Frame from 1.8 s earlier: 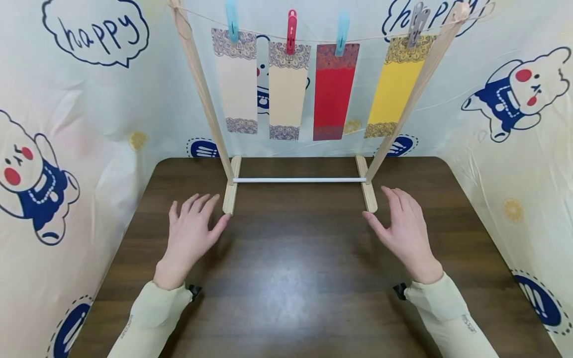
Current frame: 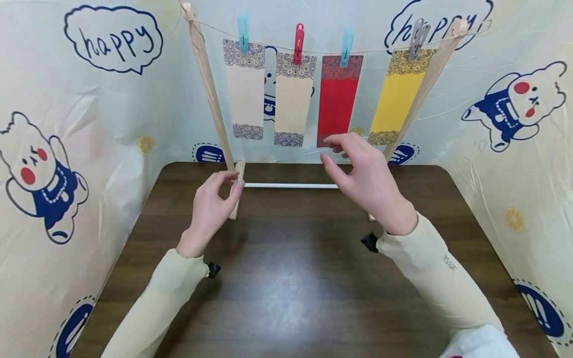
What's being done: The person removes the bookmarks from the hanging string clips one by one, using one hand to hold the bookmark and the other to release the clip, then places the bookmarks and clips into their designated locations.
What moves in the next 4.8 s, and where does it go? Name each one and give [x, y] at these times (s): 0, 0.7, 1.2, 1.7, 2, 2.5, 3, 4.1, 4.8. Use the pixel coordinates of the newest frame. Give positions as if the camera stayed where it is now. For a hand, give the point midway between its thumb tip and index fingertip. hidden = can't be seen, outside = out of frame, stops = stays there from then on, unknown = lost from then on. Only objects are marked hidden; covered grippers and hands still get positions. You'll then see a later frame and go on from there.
white bookmark with patterned ends: [246, 92] [246, 92] [246, 92] [246, 92] [246, 92] [246, 92] [249, 98] [244, 99] [242, 104]
left hand: [232, 179] [225, 147] [219, 123] [221, 116] [224, 113] [227, 112] [230, 118] [225, 117] [223, 123]
right hand: [315, 152] [293, 117] [279, 80] [255, 49] [243, 30] [235, 14] [228, 16] [229, 17] [235, 4]

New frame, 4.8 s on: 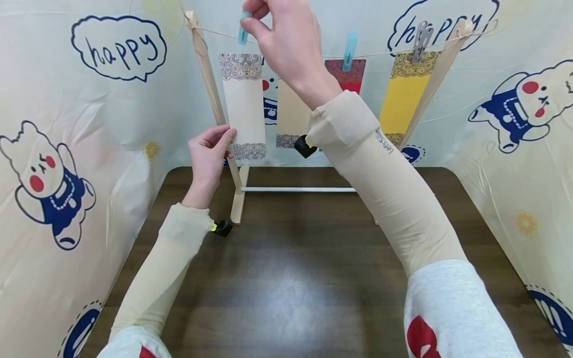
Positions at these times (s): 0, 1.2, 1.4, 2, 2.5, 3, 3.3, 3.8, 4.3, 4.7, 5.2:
white bookmark with patterned ends: [244, 108] [243, 130] [245, 134] [247, 150] [254, 165] [255, 182] [257, 192] [256, 204] [255, 214] [253, 218] [252, 225]
light blue clothespin: [244, 28] [280, 72] [287, 83] [311, 118] [332, 138] [347, 155] [356, 166] [368, 180] [373, 193] [374, 200] [376, 206]
left hand: [226, 128] [223, 149] [225, 153] [226, 168] [231, 181] [232, 196] [233, 203] [232, 215] [232, 222] [230, 226] [231, 230]
right hand: [236, 10] [275, 65] [283, 78] [306, 115] [327, 137] [343, 156] [351, 166] [361, 177] [369, 191] [374, 202] [375, 209]

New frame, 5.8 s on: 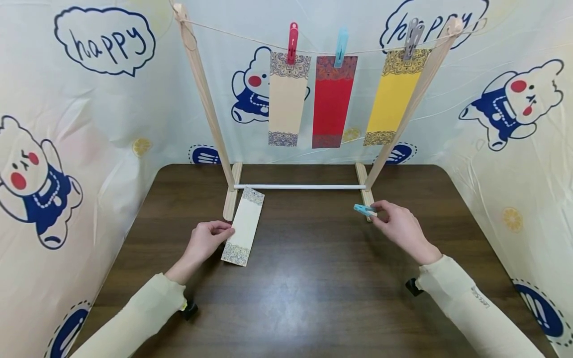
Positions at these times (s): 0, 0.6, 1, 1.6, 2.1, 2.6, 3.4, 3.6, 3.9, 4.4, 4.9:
light blue clothespin: [364, 211] [364, 216] [364, 223] [366, 229] stops
left hand: [224, 231] [223, 235] [222, 238] [222, 239] [222, 240] [226, 234] [241, 215] [245, 210] [250, 203] [255, 187] [259, 171]
right hand: [364, 214] [364, 220] [363, 226] [362, 234] [362, 237] [362, 226] [357, 198] [353, 192] [351, 182] [348, 158] [337, 132]

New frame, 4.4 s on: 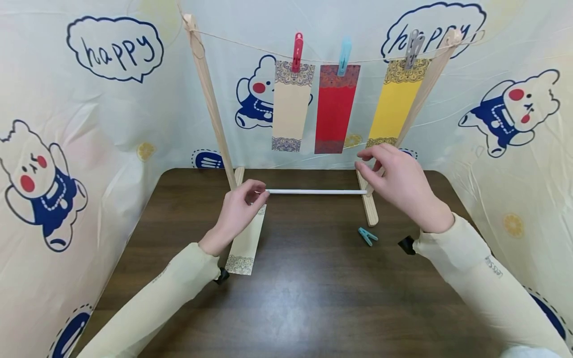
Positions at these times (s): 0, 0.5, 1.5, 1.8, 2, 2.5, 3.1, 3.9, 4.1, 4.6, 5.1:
red clothespin: [297, 53] [297, 53] [297, 53] [297, 53] [297, 53] [297, 53] [297, 53] [299, 52] [298, 53] [299, 46] [304, 42]
left hand: [258, 191] [263, 175] [263, 140] [261, 132] [262, 127] [267, 123] [269, 124] [269, 125] [270, 126] [272, 126] [271, 130]
right hand: [351, 163] [340, 138] [328, 82] [325, 56] [316, 42] [297, 34] [287, 36] [291, 39] [290, 38] [290, 30] [297, 26]

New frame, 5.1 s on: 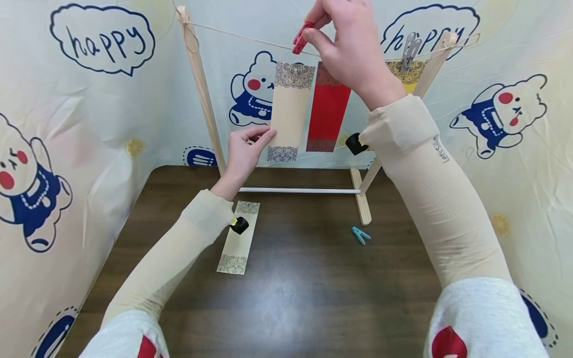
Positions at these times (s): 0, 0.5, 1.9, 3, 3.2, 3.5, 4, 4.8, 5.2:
cream bookmark with patterned ends: [289, 113] [284, 121] [277, 156] [277, 184] [276, 188] [273, 194] [267, 205] [252, 219] [248, 224]
red clothespin: [303, 39] [313, 43] [340, 106] [360, 145] [360, 149] [359, 159] [360, 173] [368, 187] [369, 195]
left hand: [266, 128] [261, 136] [254, 170] [252, 196] [251, 200] [249, 205] [245, 216] [230, 228] [227, 231]
right hand: [296, 23] [309, 28] [338, 99] [358, 143] [358, 148] [358, 159] [358, 172] [362, 187] [364, 195]

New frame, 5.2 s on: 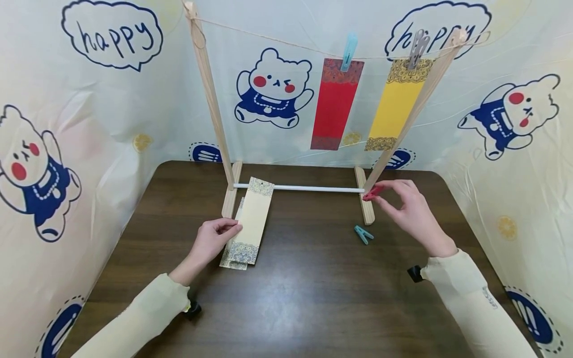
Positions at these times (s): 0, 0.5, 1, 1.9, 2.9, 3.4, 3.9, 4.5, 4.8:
cream bookmark with patterned ends: [252, 221] [249, 228] [245, 233] stops
red clothespin: [373, 194] [370, 205] [368, 212] [367, 219] [358, 233] [356, 238] [356, 242] stops
right hand: [368, 194] [367, 205] [365, 212] [363, 217] [358, 235] [354, 243] [355, 251] [354, 245] [355, 235]

